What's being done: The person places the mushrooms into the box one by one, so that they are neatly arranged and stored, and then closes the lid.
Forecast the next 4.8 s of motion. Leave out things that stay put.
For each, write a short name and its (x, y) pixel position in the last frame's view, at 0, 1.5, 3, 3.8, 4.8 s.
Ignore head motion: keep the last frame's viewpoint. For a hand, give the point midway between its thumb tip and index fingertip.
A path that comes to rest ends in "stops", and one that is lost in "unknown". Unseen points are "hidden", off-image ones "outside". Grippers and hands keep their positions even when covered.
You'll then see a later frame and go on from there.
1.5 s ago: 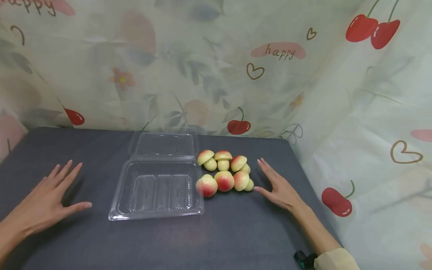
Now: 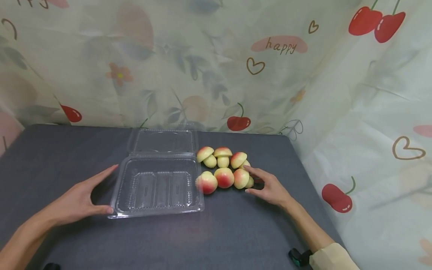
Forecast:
red-capped yellow toy mushroom: (243, 179) (246, 177) (225, 167) (204, 171) (174, 182)
left hand: (121, 185) (126, 185) (128, 187) stops
right hand: (244, 178) (246, 176) (227, 166) (207, 169) (177, 179)

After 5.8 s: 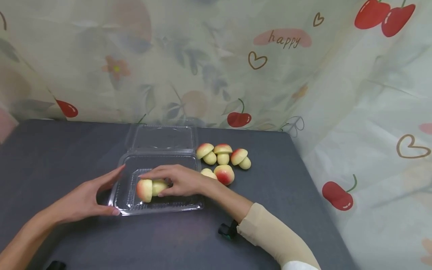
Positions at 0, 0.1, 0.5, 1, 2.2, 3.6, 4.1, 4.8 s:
red-capped yellow toy mushroom: (150, 190) (147, 191) (140, 196) stops
right hand: (152, 185) (150, 186) (142, 189) (140, 188) (163, 173) (206, 157) (217, 159) (226, 165)

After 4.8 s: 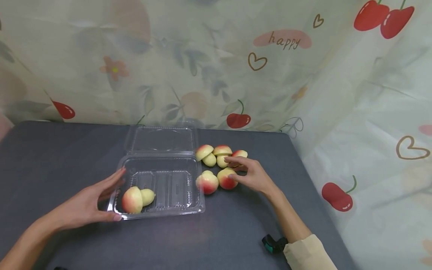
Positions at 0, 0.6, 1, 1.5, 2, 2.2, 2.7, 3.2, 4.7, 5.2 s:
red-capped yellow toy mushroom: (227, 178) (228, 178) (228, 179) (229, 178) (230, 176) (228, 176) (223, 175) (212, 175) (177, 189) (168, 193)
right hand: (227, 167) (228, 172) (227, 174) (229, 174) (230, 172) (229, 171) (224, 171) (214, 172) (178, 184) (170, 187)

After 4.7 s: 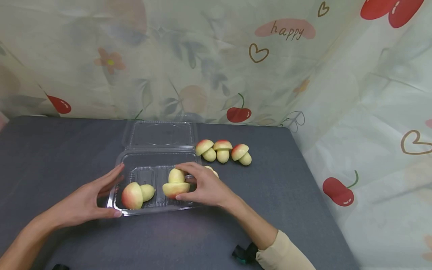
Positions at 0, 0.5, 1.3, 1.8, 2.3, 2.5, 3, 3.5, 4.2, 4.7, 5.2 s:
red-capped yellow toy mushroom: (176, 185) (167, 189) (160, 192) stops
right hand: (178, 180) (169, 183) (161, 186) (160, 186) (162, 181) (165, 178) (178, 170) (191, 167) (206, 164) (210, 168) (210, 171)

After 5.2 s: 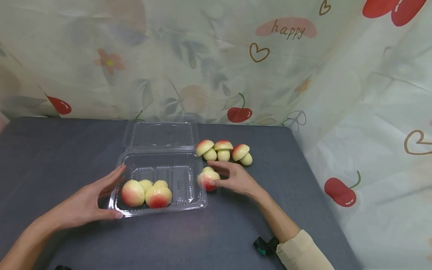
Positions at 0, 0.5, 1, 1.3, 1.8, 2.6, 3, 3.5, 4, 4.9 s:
red-capped yellow toy mushroom: (209, 178) (210, 179) (212, 176) (215, 174) (215, 172) (202, 176) (193, 180) (187, 185) (183, 187) (182, 191)
right hand: (211, 172) (210, 175) (213, 171) (216, 169) (216, 167) (205, 172) (196, 176) (189, 181) (185, 185) (183, 187)

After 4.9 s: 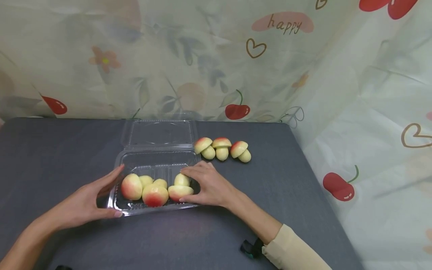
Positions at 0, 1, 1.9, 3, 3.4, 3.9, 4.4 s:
right hand: (182, 185) (186, 181) (203, 167) (229, 153) (234, 151) (237, 153) (239, 152)

